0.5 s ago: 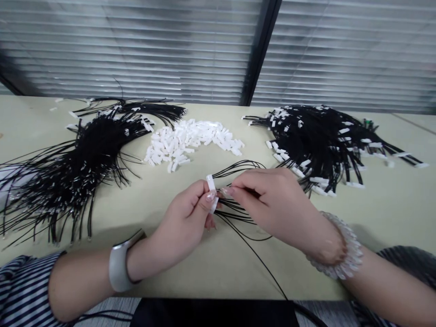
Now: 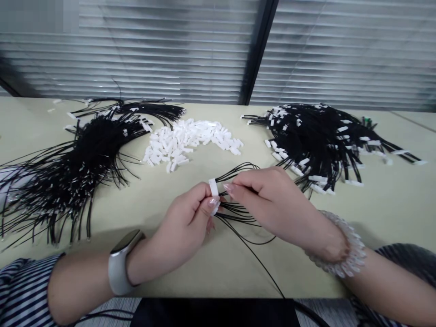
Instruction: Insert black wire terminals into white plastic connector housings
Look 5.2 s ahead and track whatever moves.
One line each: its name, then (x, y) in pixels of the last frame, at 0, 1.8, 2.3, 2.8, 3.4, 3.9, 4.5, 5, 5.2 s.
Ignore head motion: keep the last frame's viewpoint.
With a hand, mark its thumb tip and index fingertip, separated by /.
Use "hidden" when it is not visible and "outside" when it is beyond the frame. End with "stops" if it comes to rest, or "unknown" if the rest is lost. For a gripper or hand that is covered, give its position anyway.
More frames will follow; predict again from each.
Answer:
black wire harness with white connectors: (230, 200) (231, 189) (255, 197) (254, 167) (235, 202) (232, 181) (224, 152) (219, 142) (218, 139)
left hand: (215, 197)/(218, 210) (229, 226)/(211, 205) unknown

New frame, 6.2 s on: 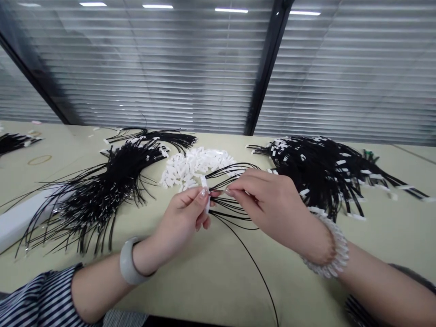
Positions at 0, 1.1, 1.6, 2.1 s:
black wire harness with white connectors: (225, 193) (224, 179) (222, 189) (218, 190)
left hand: (209, 191)/(209, 211) (198, 180)/(206, 187) (203, 185)/(213, 192) (208, 192)/(204, 214)
right hand: (235, 191)/(229, 195) (301, 226)/(307, 226) (258, 182)/(248, 149) (225, 192)/(225, 200)

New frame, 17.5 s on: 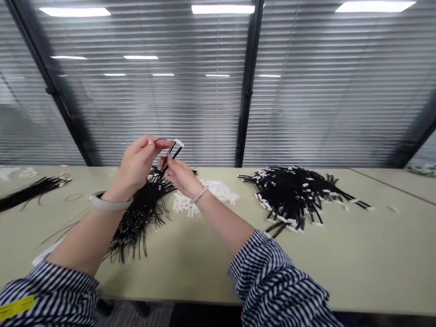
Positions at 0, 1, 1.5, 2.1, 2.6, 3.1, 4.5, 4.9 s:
black wire harness with white connectors: (169, 160) (272, 185) (264, 193) (241, 216) (243, 244) (241, 224) (246, 234) (241, 236)
right hand: (170, 156)/(162, 161) (261, 172)/(255, 180) (253, 182)/(250, 190) (234, 216)/(234, 228) (253, 251)/(251, 254) (266, 222)/(268, 227) (229, 198)/(230, 200) (198, 214)/(201, 212)

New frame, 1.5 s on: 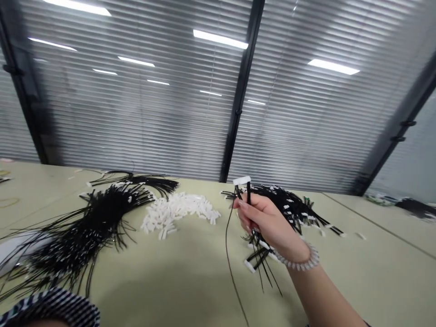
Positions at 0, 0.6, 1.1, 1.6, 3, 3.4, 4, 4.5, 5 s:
black wire harness with white connectors: (249, 216) (223, 244) (221, 276) (221, 249) (226, 263) (220, 266) (219, 269) (217, 271) (217, 274)
small white plastic connector housing: hidden hidden hidden hidden hidden hidden (196, 240) (193, 251) (195, 256)
right hand: (239, 202)/(234, 211) (213, 244)/(213, 258) (232, 285)/(229, 288) (249, 248)/(250, 253) (209, 216)/(211, 218) (172, 234)/(176, 231) (193, 242)/(196, 238) (188, 253)/(195, 249) (191, 249)/(197, 254)

